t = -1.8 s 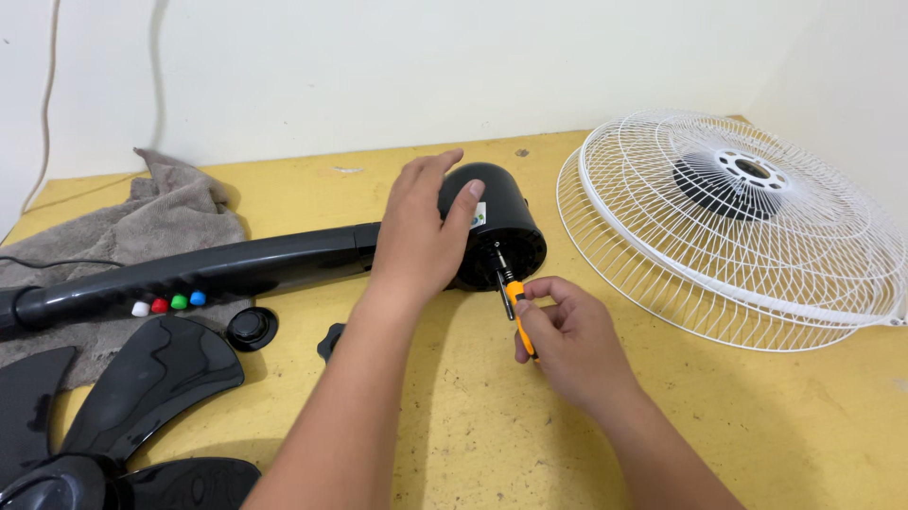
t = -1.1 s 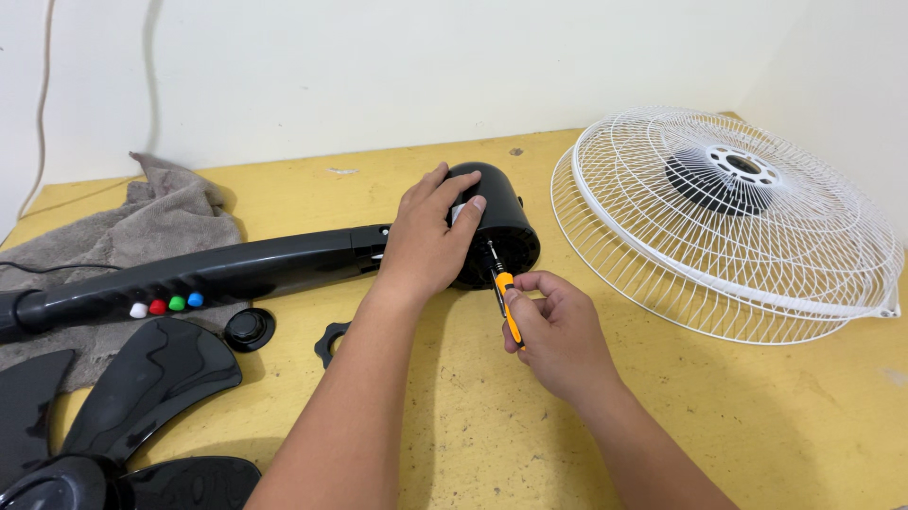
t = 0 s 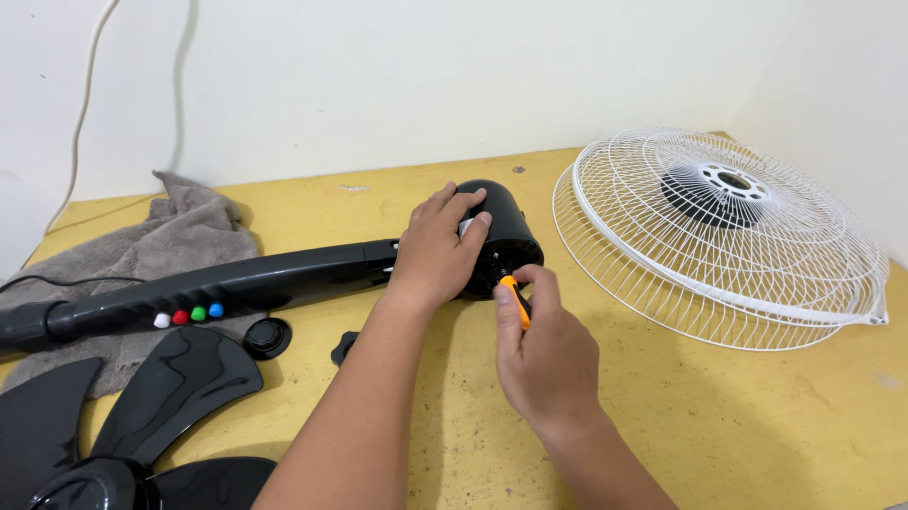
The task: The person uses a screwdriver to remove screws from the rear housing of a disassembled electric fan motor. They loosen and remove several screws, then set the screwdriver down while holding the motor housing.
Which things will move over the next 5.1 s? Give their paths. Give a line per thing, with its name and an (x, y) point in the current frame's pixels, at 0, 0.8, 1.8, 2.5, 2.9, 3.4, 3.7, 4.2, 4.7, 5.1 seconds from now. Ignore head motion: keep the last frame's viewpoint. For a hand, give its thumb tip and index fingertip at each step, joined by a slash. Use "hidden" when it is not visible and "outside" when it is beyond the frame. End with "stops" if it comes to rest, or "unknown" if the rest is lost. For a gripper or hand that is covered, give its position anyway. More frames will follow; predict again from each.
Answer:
right hand: (508, 301)/(521, 284) (536, 298)/(523, 285) (539, 304)/(541, 280) (510, 306)/(521, 290) (509, 323)/(504, 296) (510, 304)/(516, 288) (504, 318)/(524, 287) (499, 306)/(503, 299) (530, 291)/(515, 308) (493, 309)/(517, 293)

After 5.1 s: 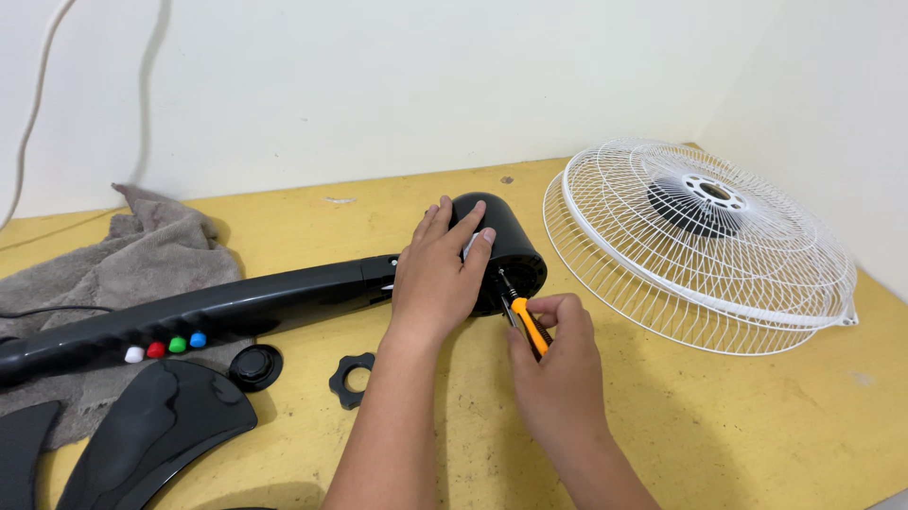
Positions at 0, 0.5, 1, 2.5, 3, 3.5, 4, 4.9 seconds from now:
orange and black screwdriver: (525, 316) (522, 314) (527, 311) (528, 322) (528, 322) (517, 321) (507, 317) (503, 312)
left hand: (488, 232)/(480, 203) (488, 230)/(480, 201) (489, 231)/(481, 202) (558, 379)/(537, 315) (565, 370)/(529, 329) (550, 356)/(523, 363) (514, 343)/(503, 339) (507, 325)/(496, 330)
right hand: (509, 322)/(533, 304) (513, 325)/(530, 301) (522, 321)/(522, 288) (535, 320)/(537, 297) (541, 295)/(542, 289) (549, 295)/(519, 242) stops

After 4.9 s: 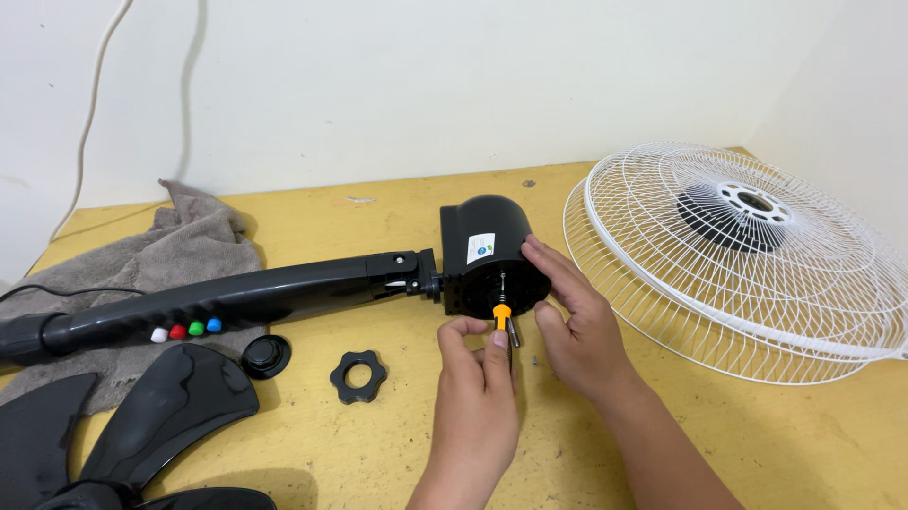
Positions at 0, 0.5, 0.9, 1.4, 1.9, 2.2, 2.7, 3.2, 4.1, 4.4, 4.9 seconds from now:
orange and black screwdriver: (502, 319) (503, 318) (500, 321) (500, 322) (515, 309) (520, 313) (509, 305) (507, 313) (509, 314) (511, 291) (517, 320)
left hand: (504, 333)/(496, 336) (513, 328)/(501, 356) (517, 324)/(497, 340) (512, 320)/(496, 333) (519, 306)/(516, 333) (547, 299)/(520, 324) (523, 297)/(505, 318) (520, 308)/(496, 321) (526, 301)/(501, 317) (510, 298)/(511, 331) (517, 306)/(505, 294)
right hand: (548, 308)/(526, 250) (547, 308)/(528, 249) (550, 308)/(529, 249) (550, 311)/(531, 250) (553, 310)/(534, 252) (557, 302)/(539, 253) (563, 311)/(540, 252) (561, 308)/(538, 251) (555, 309)/(540, 251) (547, 308)/(541, 249) (540, 323)/(528, 310)

